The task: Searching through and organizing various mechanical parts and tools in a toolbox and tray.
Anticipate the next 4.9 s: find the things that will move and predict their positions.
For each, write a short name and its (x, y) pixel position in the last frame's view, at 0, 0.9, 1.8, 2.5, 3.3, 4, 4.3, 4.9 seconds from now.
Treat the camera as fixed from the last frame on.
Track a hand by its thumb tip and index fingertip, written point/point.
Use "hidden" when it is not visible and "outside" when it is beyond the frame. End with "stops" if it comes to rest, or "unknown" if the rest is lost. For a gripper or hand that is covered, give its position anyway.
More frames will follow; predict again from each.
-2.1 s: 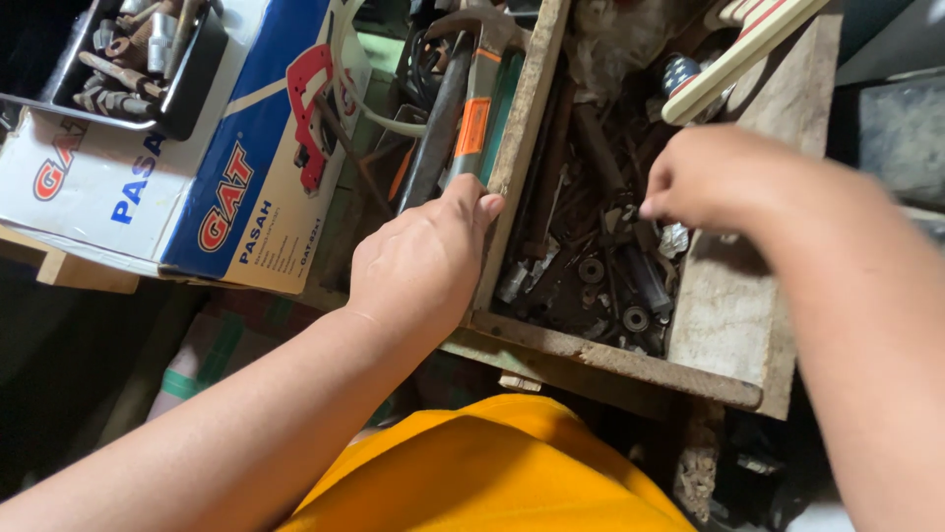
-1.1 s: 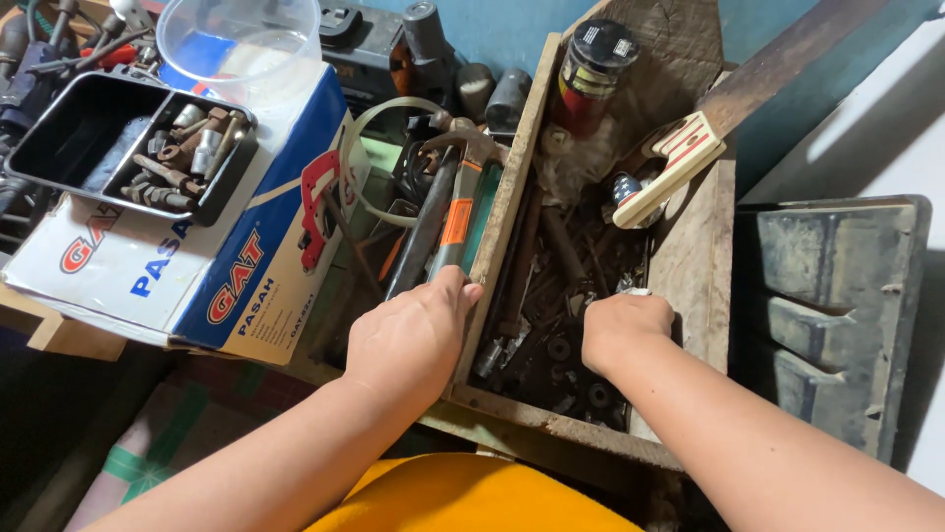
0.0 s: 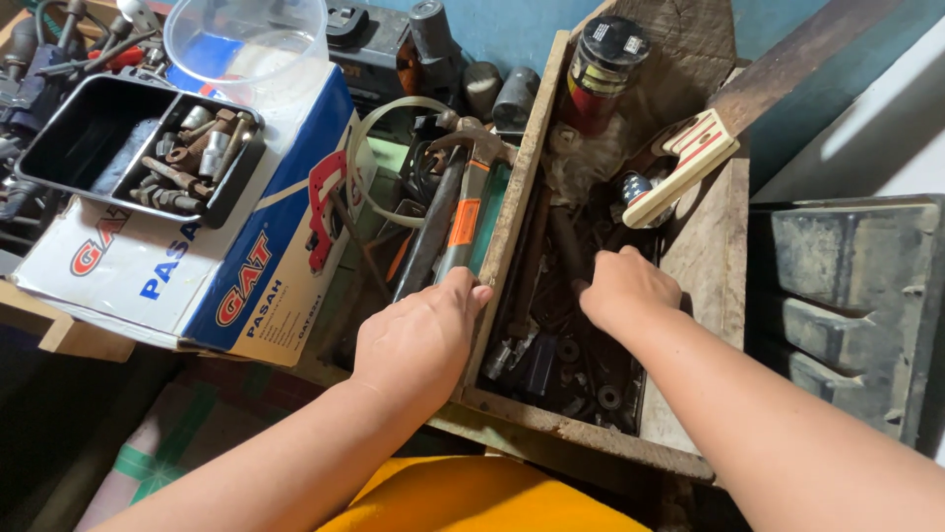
hand saw with stars-and-stripes handle: (738, 103) (738, 103) (747, 95) (758, 98) (264, 17) (332, 150) (392, 159) (401, 169)
left hand: (484, 291)/(455, 307) (492, 294)/(460, 307) (496, 301)/(491, 238) (483, 316)/(488, 235) (353, 334)/(330, 190) (389, 345)/(405, 280) (401, 341)/(434, 299) (410, 361)/(440, 321)
right hand: (582, 294)/(606, 278) (581, 283)/(594, 263) (722, 114)/(758, 125) (765, 130)/(776, 159) outside/(417, 52) (386, 163)/(407, 164) (435, 173)/(453, 177) (415, 188)/(444, 179)

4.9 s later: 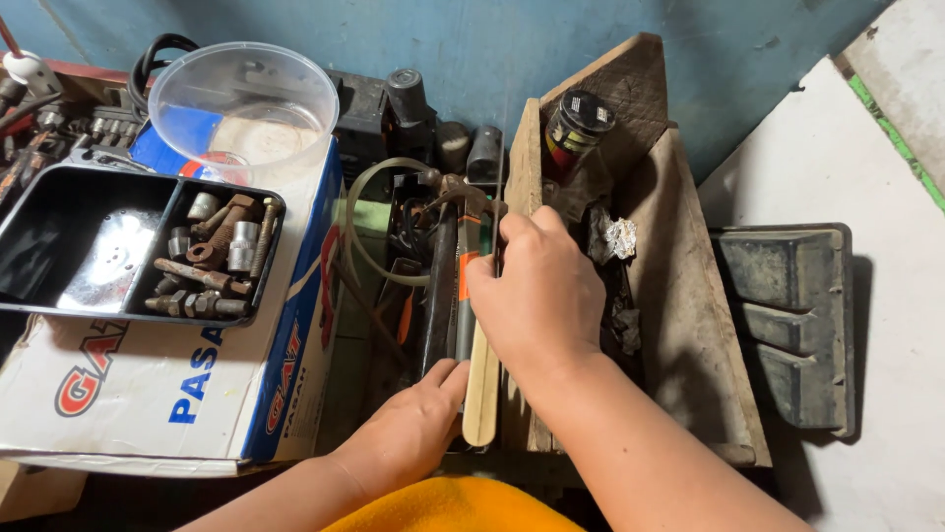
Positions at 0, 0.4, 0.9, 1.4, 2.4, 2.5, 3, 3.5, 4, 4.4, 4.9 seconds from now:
hand saw with stars-and-stripes handle: (496, 244) (474, 209) (443, 140) (412, 187) (396, 237) (390, 236) (402, 219) (401, 214) (397, 221) (378, 232) (371, 237)
left hand: (453, 419)/(475, 373) (465, 400)/(463, 344) (476, 343)/(459, 277) (424, 390)/(408, 319) (403, 414)/(393, 376) (401, 411)/(394, 366) (404, 386)/(401, 340) (409, 379)/(407, 305) (431, 376)/(398, 328) (389, 361)/(364, 328) (375, 345)/(360, 336)
right hand: (483, 255)/(502, 244) (484, 233)/(495, 216) (467, 133)/(484, 127) (426, 199)/(439, 198) (403, 268)/(419, 289) (396, 264)/(405, 285) (418, 247)/(446, 269) (430, 303)/(438, 293) (417, 313)/(427, 309) (381, 322)/(388, 316) (372, 340)/(383, 321)

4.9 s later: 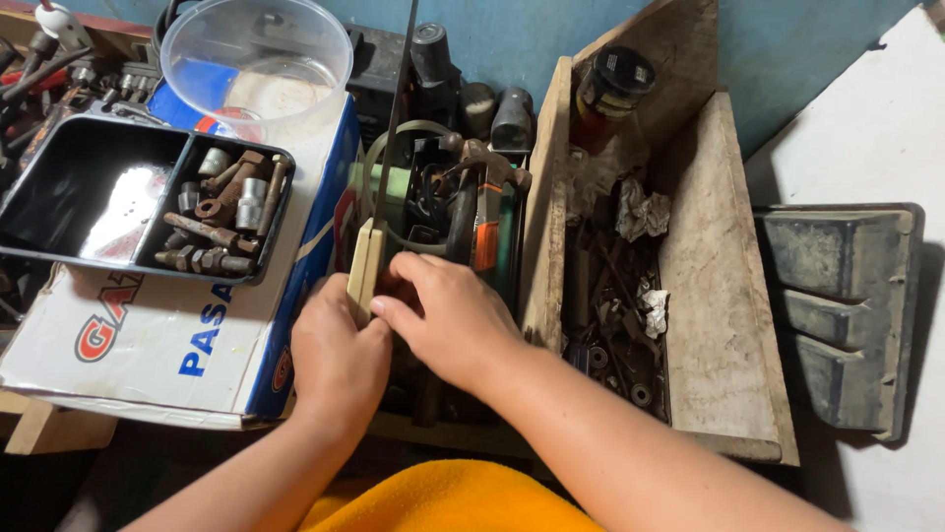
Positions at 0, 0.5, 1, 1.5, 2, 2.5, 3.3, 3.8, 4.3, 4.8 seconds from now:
hand saw with stars-and-stripes handle: (380, 197) (425, 184) (428, 168) (422, 166) (467, 183) (470, 265) (493, 302) (479, 306) (479, 316) (503, 249)
left hand: (382, 308)/(368, 299) (423, 288)/(408, 275) (406, 288)/(377, 241) (393, 276)/(372, 241) (437, 311)/(423, 268) (441, 396)/(421, 363) (469, 422)/(454, 392) (431, 413)/(405, 373) (449, 421)/(422, 339) (610, 304)/(609, 205)
right hand: (375, 302)/(389, 284) (425, 285)/(437, 261) (441, 321)/(437, 280) (444, 335)/(437, 303) (565, 266)/(552, 243) (567, 292)/(568, 246) (548, 313)/(554, 260) (545, 315)/(556, 260) (548, 321)/(559, 265) (624, 341)/(638, 367)

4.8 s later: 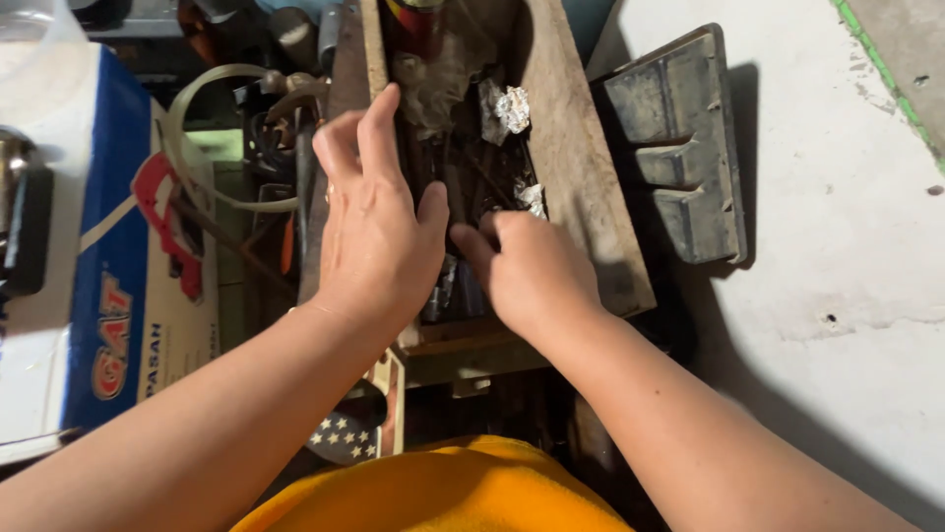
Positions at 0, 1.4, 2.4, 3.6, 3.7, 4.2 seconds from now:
black two-compartment tray of bolts and sockets: (15, 219) (15, 219) (15, 219) (15, 219) (15, 219) outside
left hand: (427, 198)/(378, 87) (380, 167)/(339, 119) (400, 216)/(361, 182) outside outside outside
right hand: (456, 233)/(487, 257) (453, 153)/(468, 115) (365, 128)/(376, 130) (79, 220)/(91, 166) (22, 240)/(63, 168) (30, 221)/(75, 171)

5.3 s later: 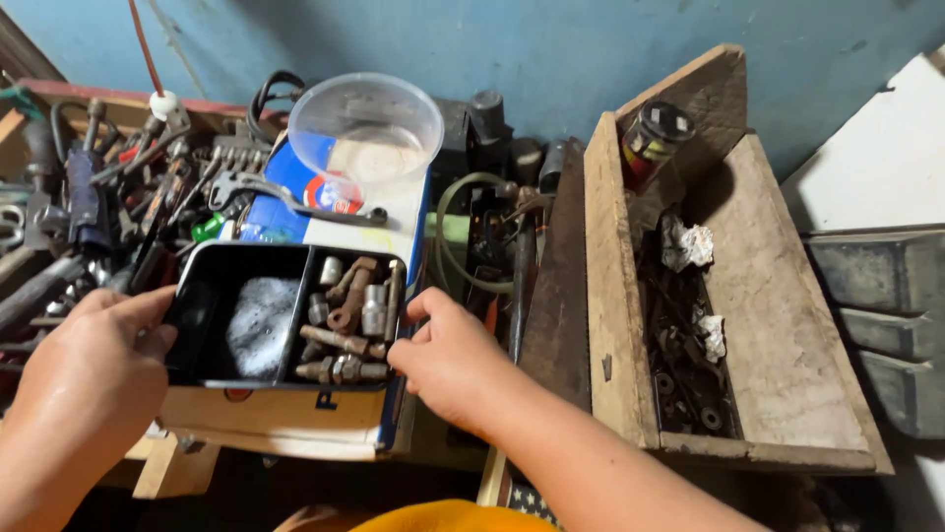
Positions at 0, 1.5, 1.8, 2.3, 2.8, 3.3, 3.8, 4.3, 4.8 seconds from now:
black two-compartment tray of bolts and sockets: (283, 316) (284, 339) stops
clear round plastic bowl: (365, 130) (458, 152) (536, 254) (541, 281) (526, 282) stops
metal brake lever: (295, 199) (295, 199) (295, 199) (295, 199) (295, 199) (295, 199) (295, 199) (272, 212) (250, 197)
left hand: (162, 332)/(169, 298) (395, 171)/(398, 110) (490, 257)/(490, 253) (495, 282)/(505, 228) (198, 280)/(203, 244) (215, 294)/(222, 255) (220, 207)/(226, 194) (244, 211)/(255, 210) (226, 186)/(238, 196)
right hand: (393, 355)/(401, 324) (503, 202)/(538, 178) (571, 301)/(608, 284) (569, 337)/(610, 322) (422, 325)/(421, 321) (424, 314)/(428, 305) (415, 234)/(409, 224) (388, 252)/(385, 234) (383, 230)/(385, 216)

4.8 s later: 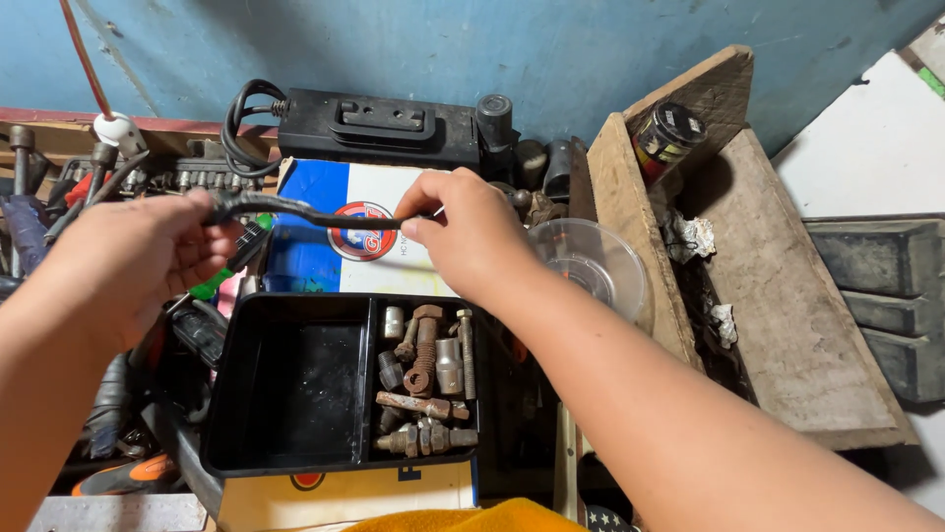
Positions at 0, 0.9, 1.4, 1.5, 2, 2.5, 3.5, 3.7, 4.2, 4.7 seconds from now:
metal brake lever: (313, 216) (545, 163) (546, 230) (570, 260) (570, 384) (522, 394) (531, 341) (532, 348) (536, 358) (543, 368)
left hand: (200, 201)/(214, 211) (374, 150)/(404, 164) (512, 292)/(526, 295) (559, 346)/(574, 338) (582, 464)/(558, 447) (522, 438)/(488, 418) (487, 345)/(505, 348) (479, 337)/(497, 348) (491, 343)/(513, 367) (502, 341)/(525, 376)
right hand: (406, 232)/(405, 216) (543, 247)/(517, 240) (526, 338)/(507, 322) (544, 374)/(523, 354) (544, 495)/(532, 481) (503, 470)/(500, 475) (496, 378)/(494, 333) (496, 372)/(492, 336) (498, 388)/(496, 355) (507, 392)/(506, 377)

